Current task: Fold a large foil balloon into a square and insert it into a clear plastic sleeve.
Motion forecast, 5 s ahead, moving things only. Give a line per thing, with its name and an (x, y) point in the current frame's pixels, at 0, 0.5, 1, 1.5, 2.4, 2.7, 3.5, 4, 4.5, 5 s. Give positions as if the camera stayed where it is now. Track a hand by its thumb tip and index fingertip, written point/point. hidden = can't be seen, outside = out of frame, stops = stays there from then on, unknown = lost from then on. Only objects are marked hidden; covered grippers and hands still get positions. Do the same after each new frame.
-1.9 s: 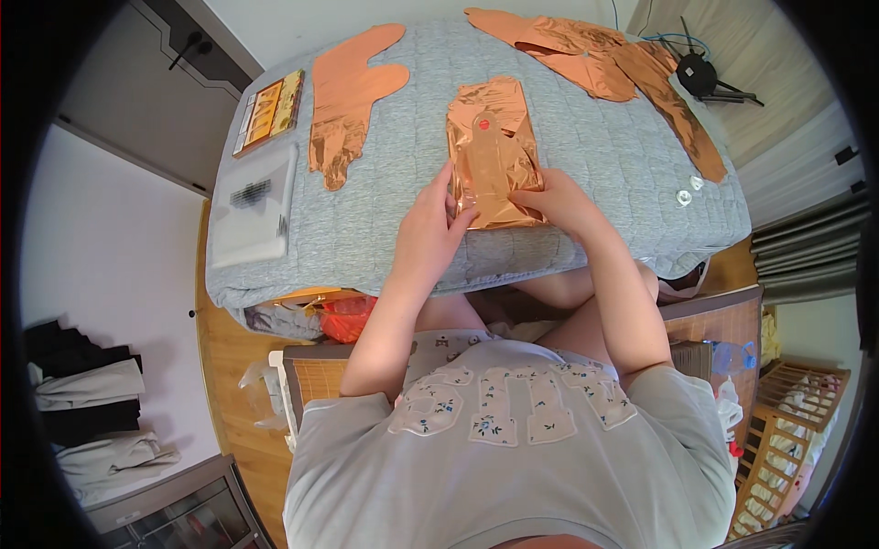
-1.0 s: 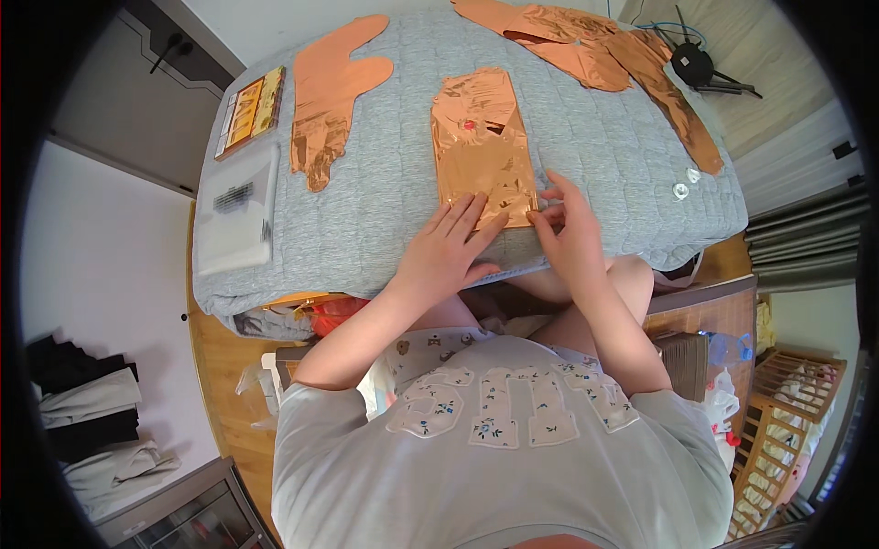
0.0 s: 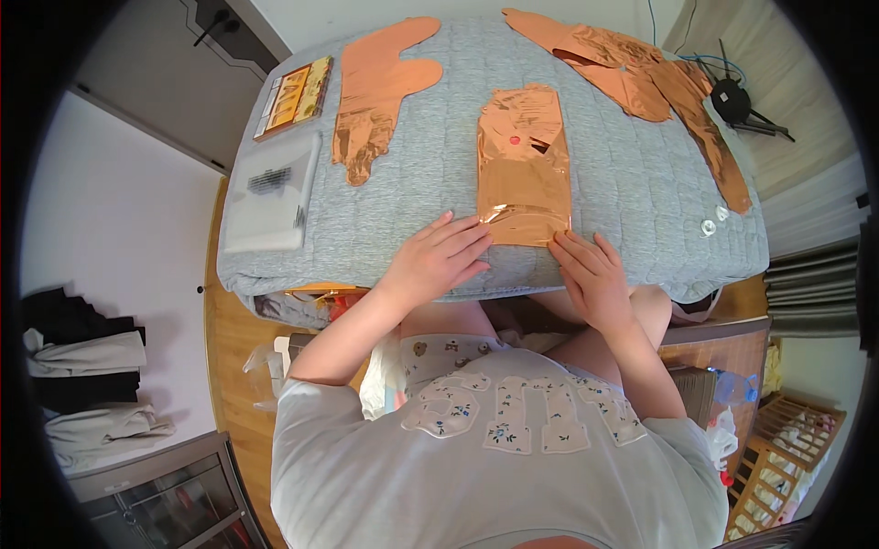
copper foil balloon: (523, 166) (526, 166) (528, 170) (530, 189) (529, 188) (531, 159) (525, 150) (535, 150) stops
left hand: (481, 267)/(486, 239) (488, 267)/(481, 193) (483, 268)/(494, 177) (482, 259)/(502, 202) (486, 226)/(510, 201) (496, 189)/(497, 160) (504, 161)/(483, 114) (534, 181)/(538, 139) unknown
right hand: (568, 270)/(554, 244) (570, 263)/(561, 233) (560, 278)/(567, 192) (570, 254)/(559, 212) (562, 235)/(544, 208) (553, 192)/(550, 177) (547, 158)/(561, 158) (567, 168)/(581, 143) (559, 221)/(553, 186) (562, 194)/(553, 135)

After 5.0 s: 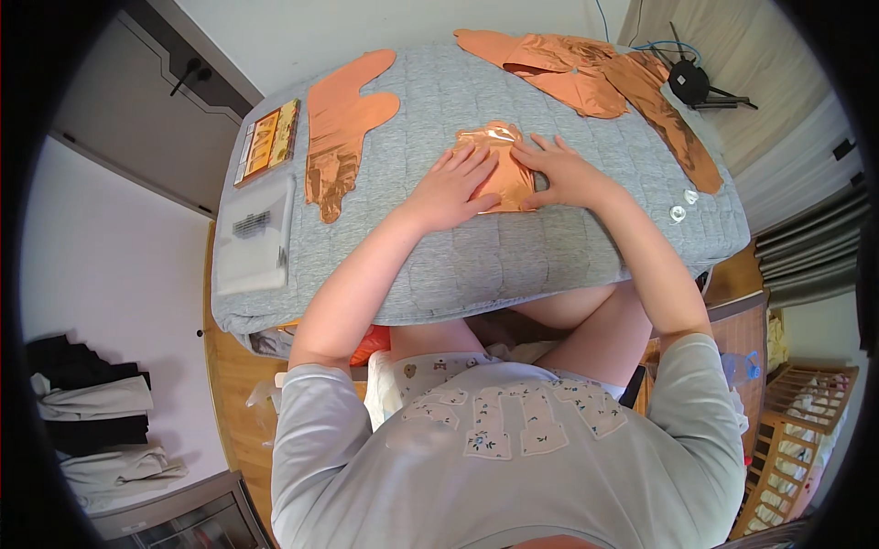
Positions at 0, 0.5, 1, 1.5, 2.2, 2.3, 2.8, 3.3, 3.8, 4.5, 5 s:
copper foil balloon: (500, 170) (489, 173) (489, 171) (501, 238) (512, 245) (502, 249) (493, 222) stops
left hand: (496, 200)/(492, 153) (455, 221)/(456, 147) (454, 223)/(452, 142) (484, 299)/(475, 206) (484, 286)/(495, 250) (474, 259)/(477, 232) (484, 192)/(501, 160) unknown
right hand: (528, 206)/(513, 149) (532, 222)/(514, 150) (534, 222)/(514, 149) (555, 289)/(534, 208) (555, 255)/(533, 227) (544, 256)/(526, 234) (515, 203)/(521, 222) (537, 192)/(525, 175) (525, 190)/(513, 176) (528, 194)/(518, 184) (526, 200)/(520, 190)

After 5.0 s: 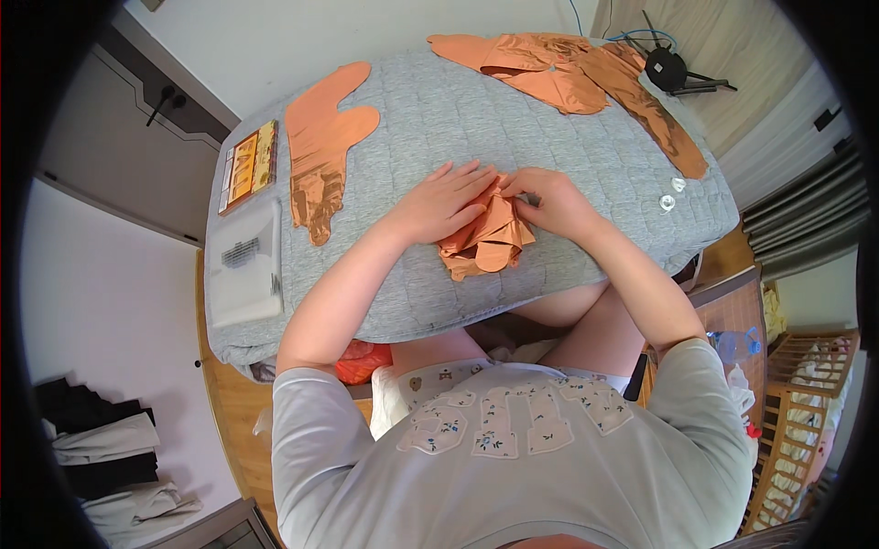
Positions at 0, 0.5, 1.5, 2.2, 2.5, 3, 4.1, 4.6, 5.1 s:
left hand: (481, 208)/(491, 173) (475, 203)/(490, 169) (492, 223)/(510, 177) (476, 219)/(505, 163) (475, 192)/(481, 145) (465, 217)/(487, 180) (468, 241)/(466, 206) (472, 234)/(461, 202) (471, 231)/(495, 200)
right hand: (515, 204)/(508, 194) (518, 210)/(509, 199) (521, 243)/(507, 228) (499, 220)/(502, 215) (486, 209)/(494, 199) (486, 210)/(490, 192) (540, 209)/(542, 210) (548, 339)/(544, 324) (504, 259)/(497, 244)

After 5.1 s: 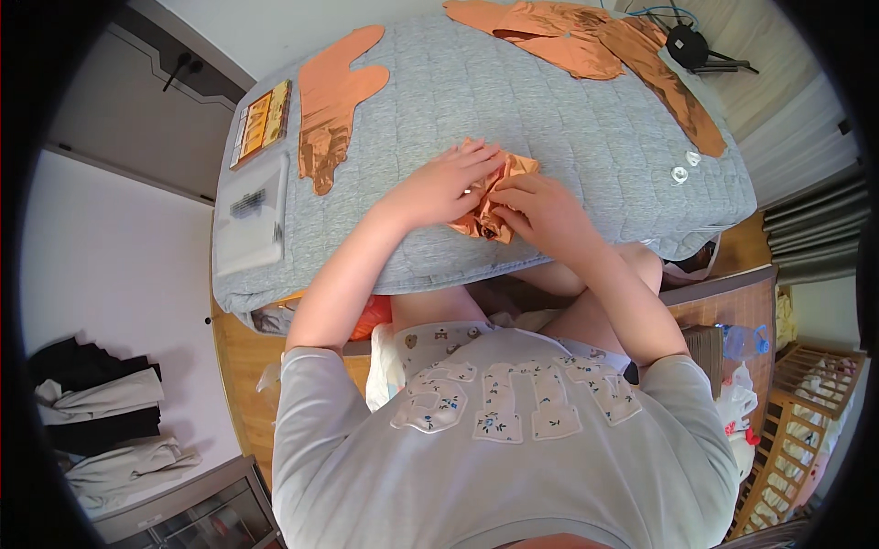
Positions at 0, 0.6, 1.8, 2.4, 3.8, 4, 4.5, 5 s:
left hand: (474, 186)/(500, 157) (480, 187)/(479, 149) (487, 185)/(503, 151) (487, 185)/(505, 150) (488, 184)/(514, 156) (489, 186)/(513, 156) unknown
right hand: (505, 215)/(498, 200) (521, 222)/(518, 205) (514, 326)/(519, 330) (560, 218)/(554, 206) (521, 216)/(528, 211) (513, 207)/(523, 205) (496, 210)/(501, 204) (511, 209)/(517, 205)

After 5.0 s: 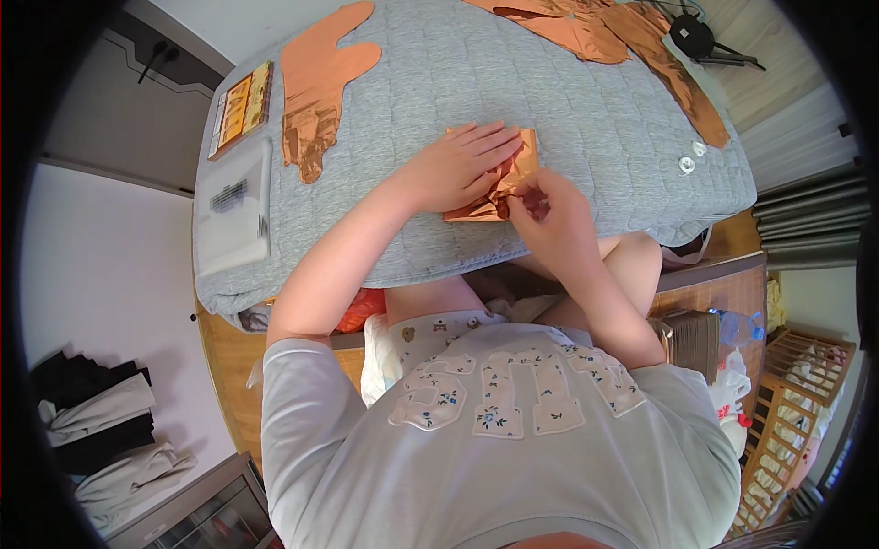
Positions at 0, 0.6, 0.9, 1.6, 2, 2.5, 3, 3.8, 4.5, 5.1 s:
copper foil balloon: (497, 177) (498, 177) (497, 178) (495, 179) (492, 176) (490, 175) (492, 172) (486, 191) (583, 126) (688, 123)
stack of yellow printed cards: (242, 107) (242, 107) (242, 107) (242, 107) (242, 107) (242, 107) (242, 107) (242, 107) (242, 107) (243, 89)
right hand: (517, 197)/(523, 193) (538, 212)/(536, 204) (553, 205)/(539, 189) (518, 183)/(513, 174) (508, 169)/(505, 162) (506, 170)/(505, 162) (503, 170)/(501, 160) (527, 241)/(504, 201) (617, 143)/(618, 116) (706, 138)/(699, 128)

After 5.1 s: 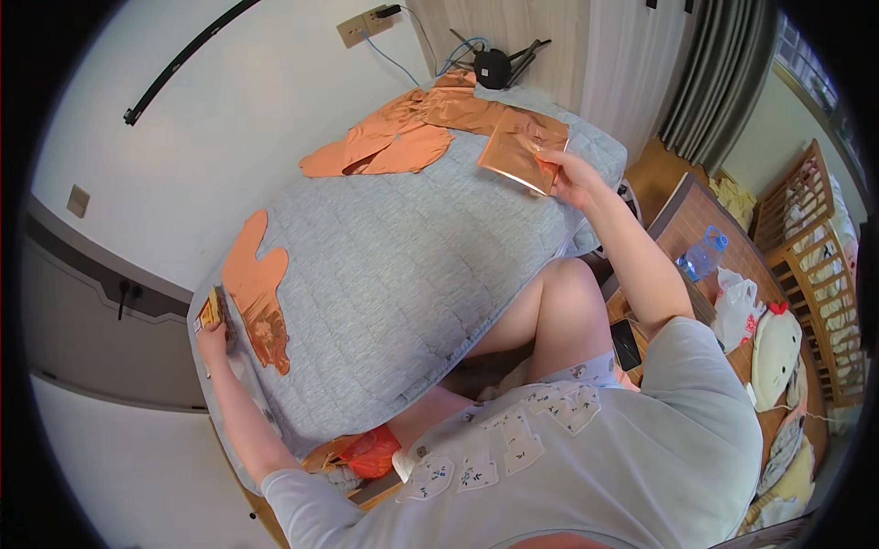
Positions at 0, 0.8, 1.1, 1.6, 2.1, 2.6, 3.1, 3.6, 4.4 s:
copper foil balloon: (523, 151) (505, 178) (434, 181) (401, 227) (423, 261) (423, 267) (428, 264) (422, 271) (419, 269)
brown cardboard sheet: hidden (195, 278) (296, 266) (418, 280) stops
left hand: (227, 321)/(221, 321) (203, 305)/(204, 309) (278, 300)/(270, 290) (393, 312)/(377, 293) (418, 279)/(390, 244) (424, 285)/(401, 243) (432, 298)/(421, 252) (431, 302)/(421, 255) (418, 316)/(376, 252)
right hand: (543, 149)/(537, 145) (517, 173)/(507, 172) (454, 177)/(438, 186) (411, 215)/(403, 205) (429, 252)/(423, 207) (434, 266)/(417, 233) (470, 277)/(430, 226) (420, 291)/(395, 238) (410, 296)/(395, 248)

